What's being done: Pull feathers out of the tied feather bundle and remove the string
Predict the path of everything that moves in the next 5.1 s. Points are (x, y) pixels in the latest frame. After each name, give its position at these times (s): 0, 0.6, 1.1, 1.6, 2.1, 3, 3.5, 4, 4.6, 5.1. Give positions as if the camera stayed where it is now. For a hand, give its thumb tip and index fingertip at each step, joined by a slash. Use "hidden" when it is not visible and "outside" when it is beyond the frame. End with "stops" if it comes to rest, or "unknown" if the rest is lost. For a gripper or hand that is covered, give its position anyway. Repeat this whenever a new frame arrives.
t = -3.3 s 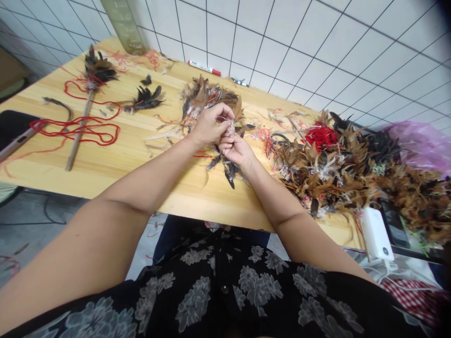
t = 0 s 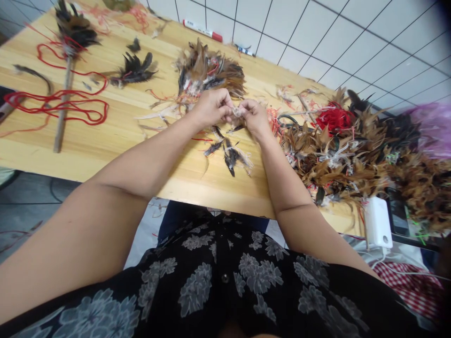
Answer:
tied brown feather bundle: (237, 113) (236, 115) (239, 111) (242, 106) (240, 112) (239, 111) (236, 112) (237, 107) (238, 106) (232, 102)
left hand: (233, 110)/(229, 109) (242, 113)/(228, 109) (246, 105)/(236, 106) (242, 103)/(231, 105) (242, 112)/(230, 112) (241, 110)/(228, 110) (238, 110)/(225, 107) (236, 106)/(227, 108) (239, 117)/(229, 113) (236, 112)/(225, 102)

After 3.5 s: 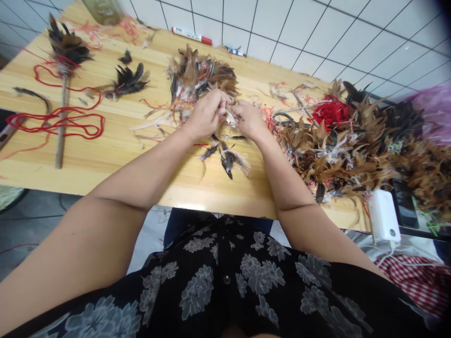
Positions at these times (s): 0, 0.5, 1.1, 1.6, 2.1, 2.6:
tied brown feather bundle: (230, 115) (231, 109) (232, 108) (226, 104) (225, 91) (222, 91)
left hand: (232, 112)/(218, 111) (229, 108)/(221, 110) (234, 118)/(223, 116) (230, 114)/(218, 105) (234, 105)/(220, 101) (234, 104)/(220, 107)
right hand: (224, 117)/(231, 122) (233, 113)/(233, 121) (234, 111)/(232, 117) (223, 107)/(227, 115) (216, 104)/(228, 116) (216, 102)/(226, 113)

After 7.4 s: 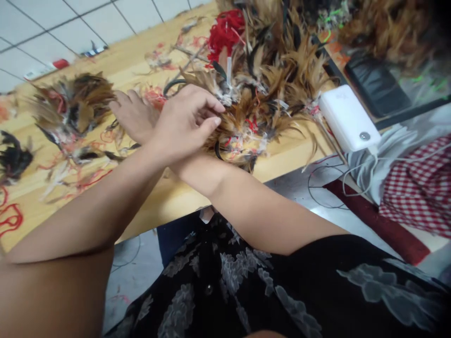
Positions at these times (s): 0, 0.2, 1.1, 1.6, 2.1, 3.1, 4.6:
tied brown feather bundle: hidden hidden hidden hidden hidden (110, 128) (92, 127)
left hand: (220, 119)/(221, 113) (208, 117)/(209, 113) outside (61, 126)/(67, 126) (62, 130)/(57, 133) (110, 136)/(99, 135) (95, 127)/(76, 136)

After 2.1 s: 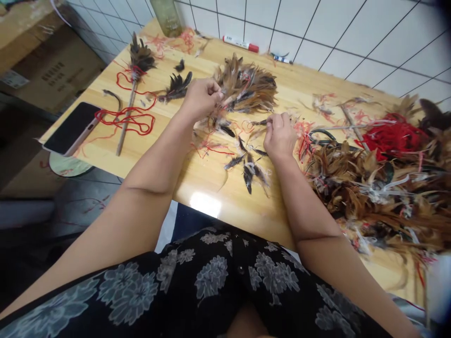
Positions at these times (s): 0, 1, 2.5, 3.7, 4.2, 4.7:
tied brown feather bundle: hidden (252, 124) (248, 119) (250, 110) (253, 117) (246, 122)
left hand: (222, 97)/(219, 99) (248, 129)/(247, 126) (247, 118)/(242, 122) (249, 117)/(242, 118) (257, 124)/(247, 125) (248, 113)/(239, 116)
right hand: (269, 124)/(264, 122) (251, 121)/(254, 129) (242, 127)/(248, 131) (246, 126)/(250, 125) (246, 123)/(252, 134) (253, 129)/(252, 132)

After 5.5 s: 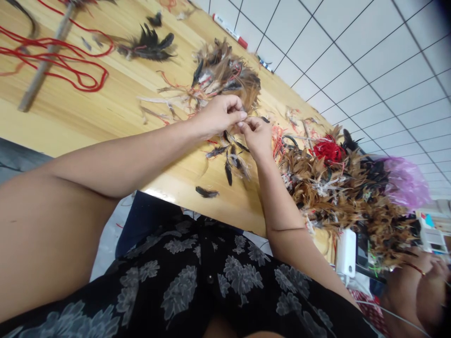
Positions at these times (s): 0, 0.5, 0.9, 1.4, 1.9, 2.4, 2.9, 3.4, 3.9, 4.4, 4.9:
tied brown feather bundle: (245, 111) (258, 110) (256, 110) (246, 113) (238, 110) (236, 110) (238, 110) (244, 107) (242, 104) (248, 111) (243, 112)
left hand: (243, 117)/(240, 116) (247, 127)/(239, 122) (249, 125)/(238, 122) (243, 124)/(237, 119) (237, 117)/(233, 114) (238, 111)/(236, 115) (243, 114)/(235, 114) (246, 122)/(238, 115) (245, 118)/(236, 113) (244, 118)/(239, 113) (241, 112)/(235, 108)
right hand: (231, 116)/(237, 128) (245, 103)/(249, 124) (242, 106)/(244, 123) (235, 118)/(241, 129) (234, 122)/(232, 123) (232, 118)/(232, 120) (230, 112)/(234, 120) (232, 118)/(236, 127) (229, 111)/(235, 124) (230, 114)/(240, 125) (227, 111)/(236, 126)

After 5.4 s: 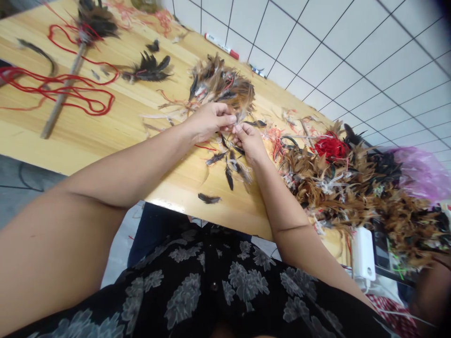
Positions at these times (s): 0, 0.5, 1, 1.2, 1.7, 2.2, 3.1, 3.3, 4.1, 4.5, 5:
left hand: (241, 121)/(233, 118) (245, 120)/(232, 123) (236, 116)/(232, 122) (237, 117)/(233, 123) (233, 125)/(232, 123) (238, 127)/(234, 123) (208, 108)/(207, 104) (219, 109)/(216, 106) (233, 125)/(230, 118) (216, 112)/(220, 109) (231, 126)/(231, 125)
right hand: (226, 117)/(233, 132) (228, 124)/(234, 134) (227, 120)/(232, 131) (229, 121)/(233, 130) (224, 120)/(233, 129) (228, 127)/(234, 132) (234, 116)/(239, 128) (234, 115)/(238, 127) (229, 119)/(233, 131) (235, 115)/(239, 128) (228, 124)/(233, 133)

